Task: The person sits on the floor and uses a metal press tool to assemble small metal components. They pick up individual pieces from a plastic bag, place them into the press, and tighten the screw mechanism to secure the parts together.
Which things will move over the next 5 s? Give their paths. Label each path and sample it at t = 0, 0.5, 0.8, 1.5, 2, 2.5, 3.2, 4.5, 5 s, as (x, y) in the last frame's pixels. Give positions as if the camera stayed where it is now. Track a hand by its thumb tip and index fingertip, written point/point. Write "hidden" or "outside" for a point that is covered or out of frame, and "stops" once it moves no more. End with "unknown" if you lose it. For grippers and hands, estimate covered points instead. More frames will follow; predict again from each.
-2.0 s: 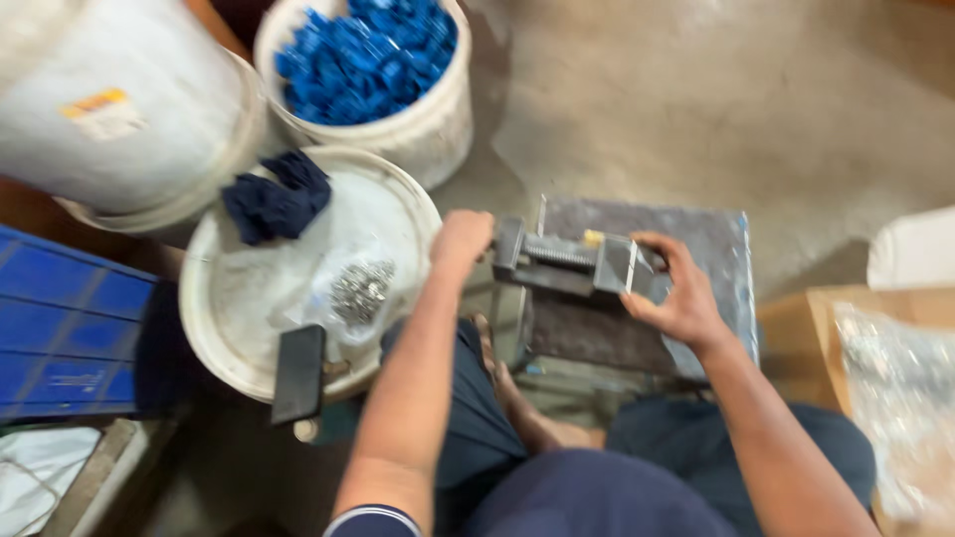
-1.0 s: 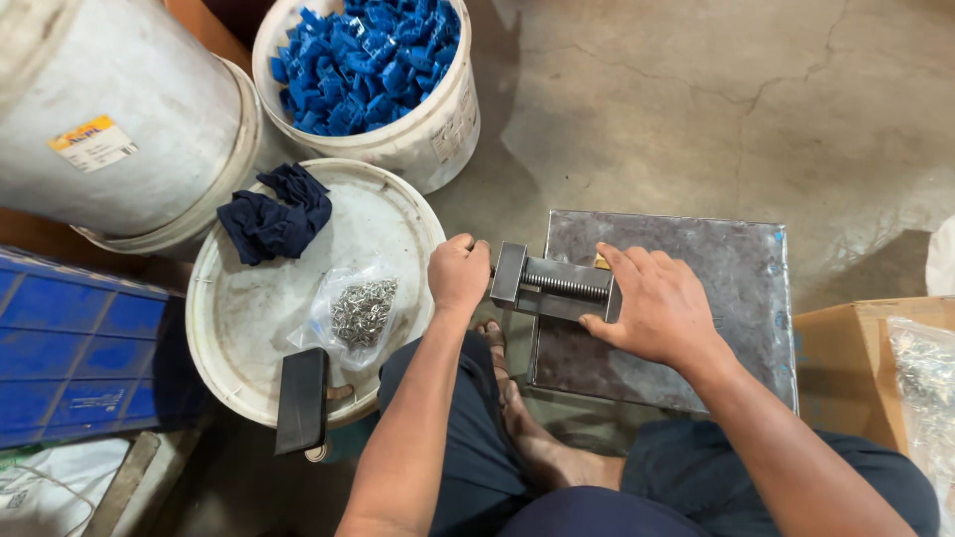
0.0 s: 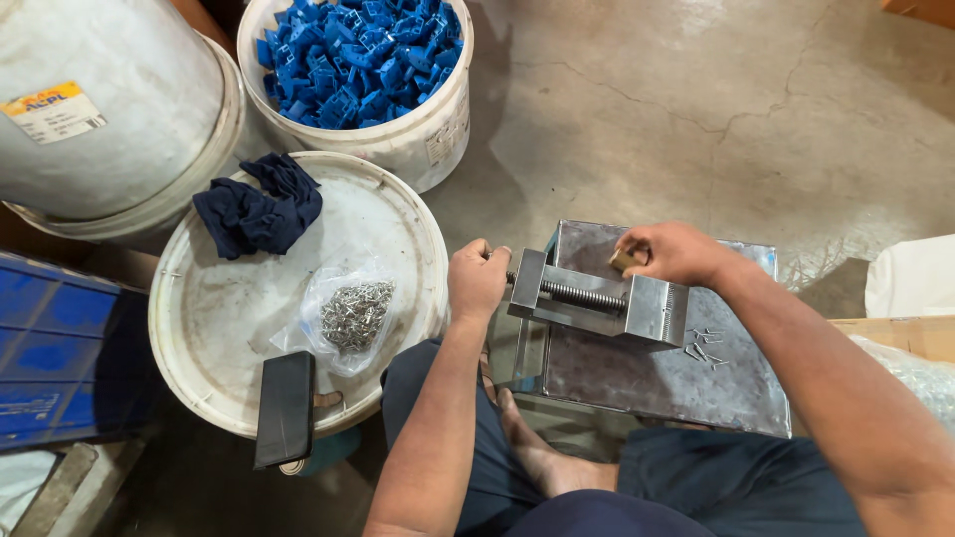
steel screw vise: (592, 301) (569, 292) (567, 285) (571, 295) (571, 293) stops
small brass bar: (622, 258) (722, 265) (685, 267) (673, 286) (671, 295) (665, 306) (668, 325) hidden (676, 291)
left hand: (508, 242)/(494, 265) (648, 354)/(645, 255) (627, 348)/(630, 279) (623, 354)/(632, 287) (623, 355)/(629, 288) (621, 351)/(627, 284) (618, 350)/(629, 281) stops
right hand: (618, 275)/(612, 248) (779, 212)/(758, 234) (733, 205)/(712, 243) (705, 227)/(693, 263) (707, 246)/(697, 278) (699, 263)/(689, 293) (699, 288)/(690, 313) (694, 268)/(690, 301) (696, 238)/(684, 269)

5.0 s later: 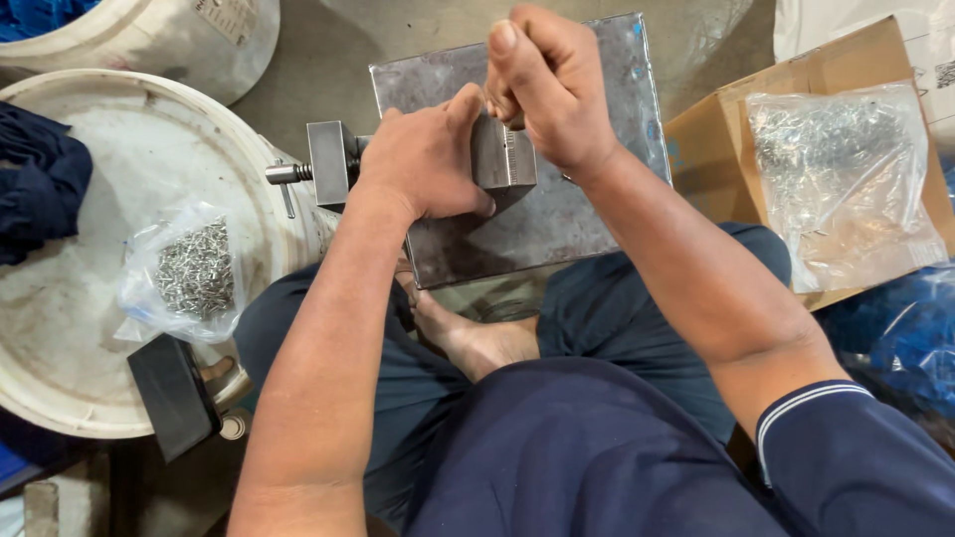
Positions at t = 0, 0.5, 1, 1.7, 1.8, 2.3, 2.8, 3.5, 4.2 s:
steel screw vise: (397, 160) (401, 155) (419, 159) (436, 139) (436, 140) (434, 142) (434, 147) (432, 150) (413, 157)
small brass bar: (510, 119) (512, 102) (505, 97) (497, 91) stops
left hand: (487, 208)/(470, 118) (483, 207)/(465, 122) (487, 169)/(434, 74) (293, 113)/(297, 137) (287, 115)/(300, 144) (305, 118)/(311, 148) (205, 110)/(246, 97) (234, 104)/(290, 137) (272, 154)/(272, 147)
right hand: (498, 36)/(508, 87) (505, 4)/(515, 55) (430, 93)/(439, 73) (437, 129)/(472, 96) (438, 130)/(476, 98) (441, 136)/(481, 108) (449, 132)/(478, 106) (445, 132)/(476, 104) (500, 223)/(555, 145)

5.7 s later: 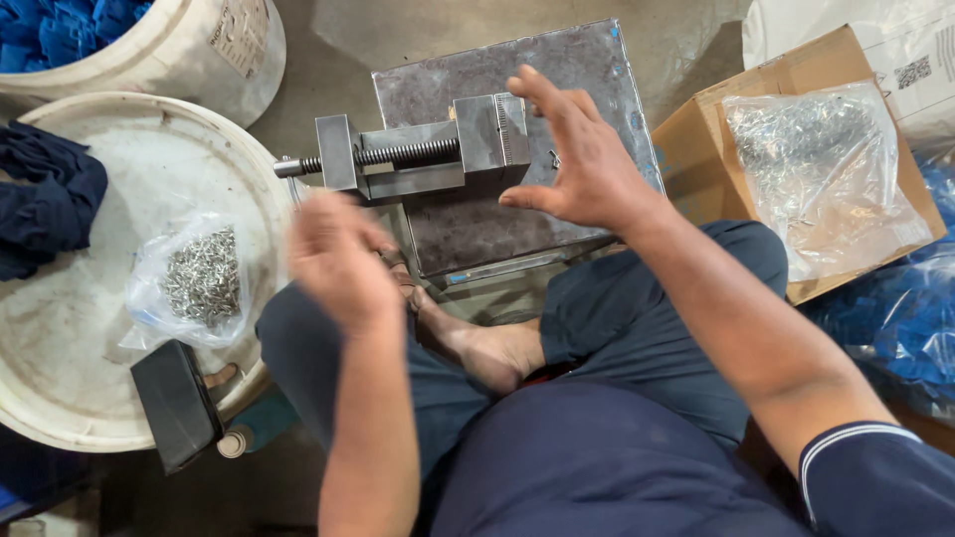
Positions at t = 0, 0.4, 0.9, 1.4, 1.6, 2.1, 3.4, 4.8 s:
bunch of small metal pins: (501, 130) (501, 130) (501, 166) (501, 207) (503, 207) (505, 215) hidden hidden
left hand: (335, 197)/(354, 213) (452, 160)/(536, 180) (431, 158)/(527, 183) (445, 155)/(535, 167) (467, 161)/(531, 178) (495, 184)/(512, 191) (146, 221)/(168, 240) (265, 149)/(242, 131)
right hand: (509, 205)/(532, 72) (512, 204)/(500, 72) (511, 224)/(512, 105) (538, 262)/(554, 149) (581, 206)/(590, 143) (580, 204)/(574, 167) (592, 193)/(590, 176) (580, 171)/(583, 169)

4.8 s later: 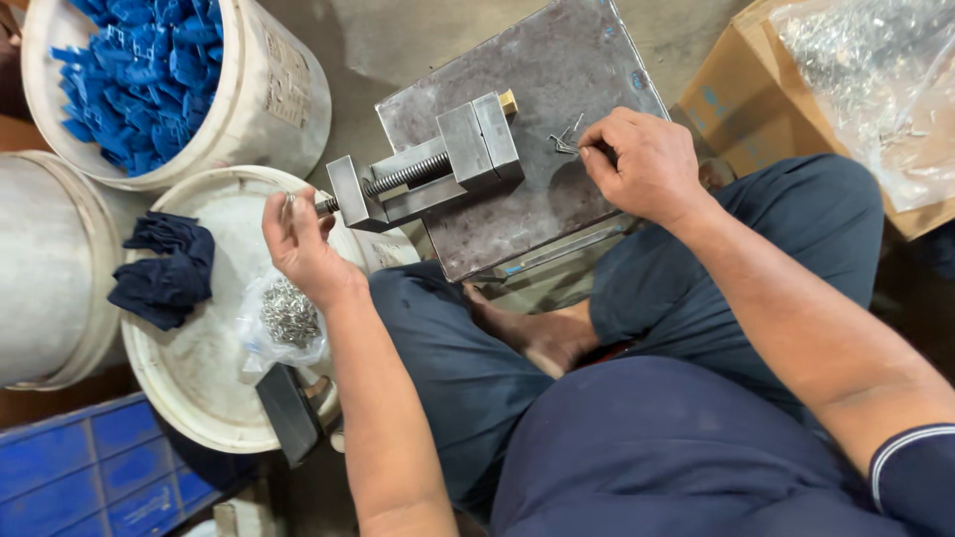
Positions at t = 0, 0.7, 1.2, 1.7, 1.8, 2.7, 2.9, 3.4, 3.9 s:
small metal pin: (582, 148) (583, 147) (494, 107) (481, 104) stops
small metal pin: hidden hidden hidden hidden hidden hidden (575, 127) (547, 104) (484, 110)
left hand: (294, 200)/(274, 188) (312, 221)/(293, 217) (306, 218)/(293, 217) (310, 209)/(297, 211) (311, 210)/(298, 212) (320, 226)/(301, 214) (319, 226)/(299, 215) (323, 211)/(309, 204) (321, 209)/(308, 205)
right hand: (584, 149)/(586, 146) (593, 146)/(598, 140) (504, 93)/(507, 98) (495, 92)/(496, 89) (496, 93)/(496, 91) (602, 118)/(603, 110) (587, 129)/(590, 116) (561, 96)/(568, 103) (498, 98)/(504, 105)

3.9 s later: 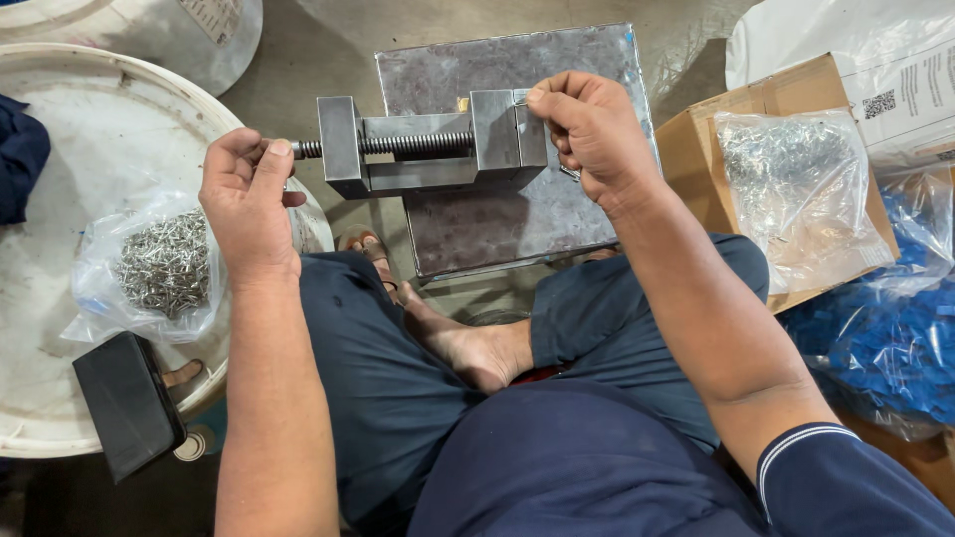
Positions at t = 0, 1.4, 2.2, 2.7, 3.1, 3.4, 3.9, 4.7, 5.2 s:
small metal pin: hidden (593, 169) (583, 183) (548, 119) (519, 108) (517, 105) (517, 115) stops
small metal pin: hidden hidden hidden hidden hidden hidden (590, 179) (540, 107) (519, 110)
left hand: (280, 146)/(259, 135) (255, 154)/(239, 147) (249, 157)/(233, 150) (268, 146)/(251, 140) (267, 145)/(249, 140) (265, 147)/(246, 141) (257, 154)/(239, 144) (268, 146)/(249, 141) (265, 149)/(248, 144)
right hand: (534, 97)/(536, 106) (600, 172)/(600, 159) (583, 195)/(591, 187) (562, 112)/(563, 121) (533, 97)/(535, 107) (534, 98)/(538, 101) (597, 186)/(598, 170) (550, 99)/(555, 111) (532, 101)/(536, 110)

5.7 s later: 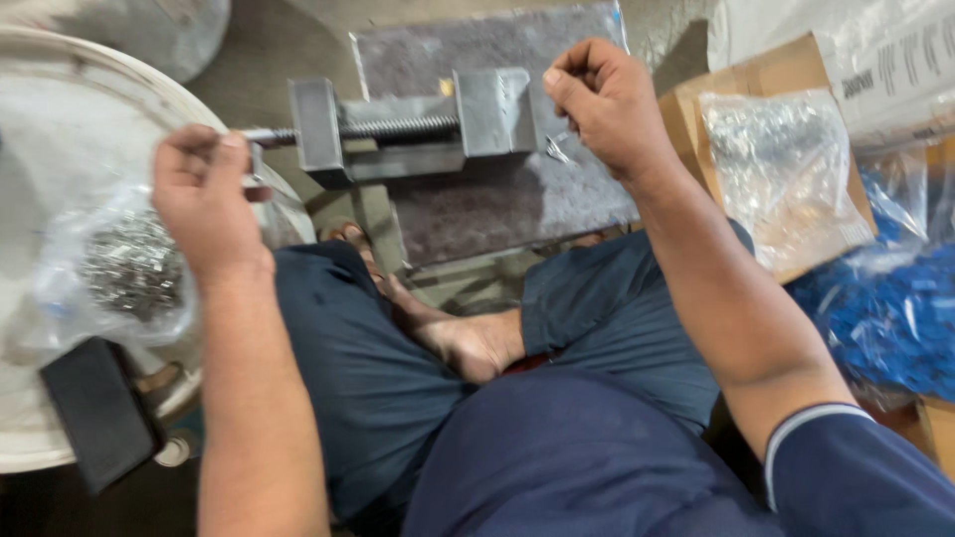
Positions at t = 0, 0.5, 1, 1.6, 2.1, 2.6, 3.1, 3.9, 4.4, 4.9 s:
small metal pin: hidden hidden hidden (532, 157) (513, 168) (494, 179) (555, 161) (510, 93) (504, 104) (498, 115)
left hand: (228, 133)/(207, 129) (223, 139)/(200, 130) (208, 156)/(187, 153) (430, 235)/(417, 223) (541, 176)/(538, 164) (491, 186)/(492, 192) (540, 188)/(540, 184) (561, 192)/(553, 191) (560, 186)/(555, 179) (551, 192)/(547, 186)
right hand: (552, 80)/(556, 83) (550, 162)/(554, 133) (557, 160)/(560, 154) (561, 162)/(560, 158) (547, 165)/(543, 160) (550, 187)/(547, 172) (575, 157)/(574, 152) (516, 86)/(520, 74) (560, 90)/(558, 64) (571, 168)/(575, 150)

